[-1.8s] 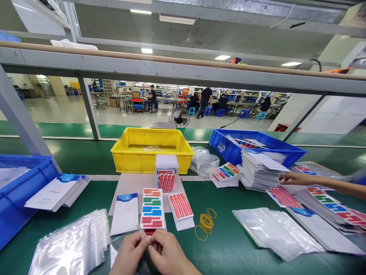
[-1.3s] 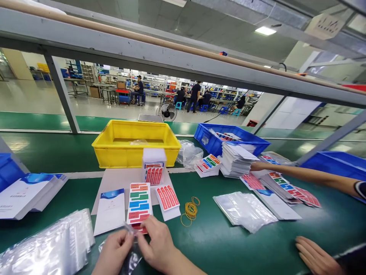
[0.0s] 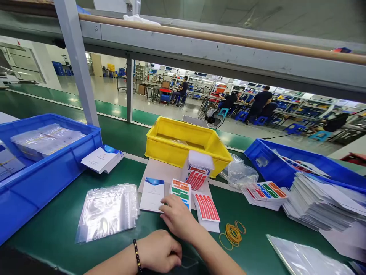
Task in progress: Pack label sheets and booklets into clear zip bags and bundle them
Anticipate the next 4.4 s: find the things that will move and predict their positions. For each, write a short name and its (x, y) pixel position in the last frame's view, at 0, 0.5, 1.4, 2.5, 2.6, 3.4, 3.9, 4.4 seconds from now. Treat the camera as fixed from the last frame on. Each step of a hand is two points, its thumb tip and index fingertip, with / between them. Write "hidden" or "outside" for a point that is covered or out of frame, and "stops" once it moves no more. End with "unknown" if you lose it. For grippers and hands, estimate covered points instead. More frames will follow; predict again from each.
clear zip bag: (182, 264) hidden hidden (206, 255) (206, 255) (206, 255) (206, 255) hidden
white and blue booklet: (152, 195) (153, 194) (183, 242) (183, 242) (184, 243) (183, 243) (180, 237) hidden
multicolour label sheet: (180, 194) (180, 194) (180, 198) (181, 239) (182, 240) (180, 238) (179, 234) (179, 232)
red label sheet: (206, 207) (206, 207) (206, 207) (205, 206) (205, 206) (206, 205) (214, 212) (178, 228)
left hand: (179, 261)/(183, 269) (190, 262)/(186, 264) (185, 240)/(192, 246) (186, 222)/(186, 228) (186, 223)/(186, 229) (185, 221)/(185, 228) (183, 219)/(184, 224) (182, 217)/(186, 224)
right hand: (163, 215)/(158, 211) (163, 198)/(157, 200) (189, 191)/(188, 186) (213, 203)/(213, 208) (211, 204)/(214, 211) (203, 208)/(210, 213) (219, 208)/(222, 212) (185, 221)/(191, 232)

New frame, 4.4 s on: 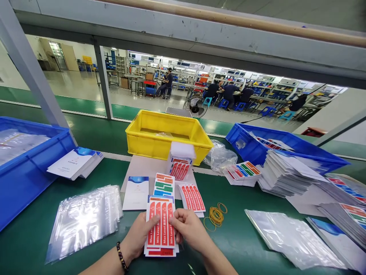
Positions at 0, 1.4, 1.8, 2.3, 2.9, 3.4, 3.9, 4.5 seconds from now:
clear zip bag: hidden (162, 256) (164, 255) (165, 254) (164, 256) (164, 260) (163, 264) (164, 264)
red label sheet: (161, 224) (162, 253) (163, 258) (165, 254) (163, 256) (163, 262) stops
left hand: (161, 213)/(167, 218) (163, 221)/(164, 227) (166, 224)/(160, 224) (164, 221)/(158, 221) (164, 221)/(157, 226) (165, 225)/(159, 231) (165, 231)/(164, 236) (93, 225)/(86, 234)
right hand: (166, 216)/(173, 225) (172, 219)/(171, 223) (175, 231)/(167, 220) (174, 221)/(175, 226) (173, 227)/(172, 226) (169, 227)/(168, 229) (167, 229)/(169, 238) (175, 214)/(175, 222)

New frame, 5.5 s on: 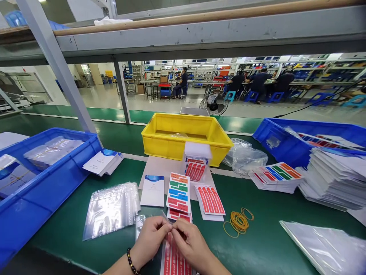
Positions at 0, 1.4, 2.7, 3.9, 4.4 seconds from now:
clear zip bag: (153, 238) (162, 260) (204, 247) stops
white and blue booklet: (153, 190) (150, 190) (182, 243) (188, 238) (187, 232)
multicolour label sheet: (178, 192) (178, 192) (177, 193) (175, 237) (174, 232)
left hand: (171, 224)/(167, 237) (156, 252)/(157, 262) (177, 242)/(189, 245) (175, 220)/(181, 227) (173, 220)/(182, 227)
right hand: (172, 229)/(172, 240) (152, 211)/(147, 196) (184, 179)/(187, 179) (206, 195)/(211, 196) (205, 200)/(211, 203)

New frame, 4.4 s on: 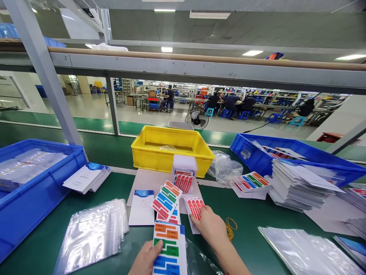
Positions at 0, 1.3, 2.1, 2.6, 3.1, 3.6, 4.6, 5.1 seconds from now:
clear zip bag: (199, 260) (199, 260) (199, 260) (199, 260) (199, 260) outside (175, 272) (173, 270)
white and blue booklet: (178, 251) (176, 257) (178, 257) (173, 251) (173, 251) (192, 215) (182, 245) hidden
multicolour label sheet: (166, 252) (165, 257) (165, 257) (163, 252) (166, 255) (189, 215) (175, 247) hidden
red label sheet: (196, 208) (198, 213) (201, 214) (205, 214) (167, 246) (189, 212) (176, 238) (173, 274)
left hand: (165, 238)/(173, 245) (166, 236)/(168, 243) (167, 236)/(169, 243) (163, 231)/(167, 238) (166, 238)/(171, 243) (173, 266)/outside (172, 248)/(173, 258) (170, 240)/(167, 239)
right hand: (194, 213)/(200, 216) (203, 229)/(205, 218) (206, 212)/(212, 219) (209, 207)/(212, 216) (177, 230)/(182, 233) (201, 207)/(202, 204) (182, 227)/(180, 213) (179, 246)/(173, 239)

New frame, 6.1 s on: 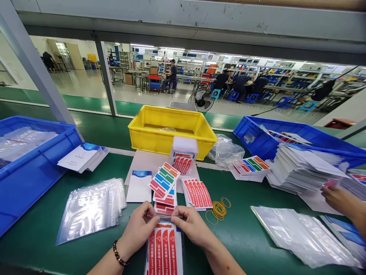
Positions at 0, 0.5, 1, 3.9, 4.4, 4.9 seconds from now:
clear zip bag: hidden hidden (88, 212) (143, 232) (145, 228) (141, 233)
left hand: (159, 216)/(154, 218) (161, 213)/(156, 219) (163, 219)/(161, 225) unknown
right hand: (170, 218)/(173, 225) (169, 216)/(171, 222) (165, 220)/(167, 227) (163, 217)/(157, 207) (165, 219)/(157, 204) (165, 219)/(166, 230)

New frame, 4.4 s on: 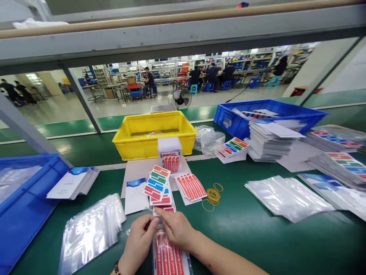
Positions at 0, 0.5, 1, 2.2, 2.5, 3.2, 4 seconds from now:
clear zip bag: (143, 235) (140, 242) (160, 248) (138, 271) (138, 265) stops
white and blue booklet: (136, 195) (136, 195) (136, 195) (134, 199) (131, 223) (140, 248) (172, 232)
multicolour label sheet: (157, 183) (157, 183) (157, 183) (157, 183) (157, 183) (157, 181) (161, 233)
left hand: (157, 217)/(158, 229) (160, 218)/(157, 232) (159, 225)/(154, 236) (142, 251)/(137, 262) (119, 223)/(138, 230) (132, 236)/(144, 237) (158, 218)/(167, 222)
right hand: (163, 221)/(153, 209) (163, 222)/(166, 232) (166, 213)/(166, 221) (140, 212)/(137, 210) (136, 235)/(135, 239) (155, 188)/(154, 189) (192, 183)/(198, 188)

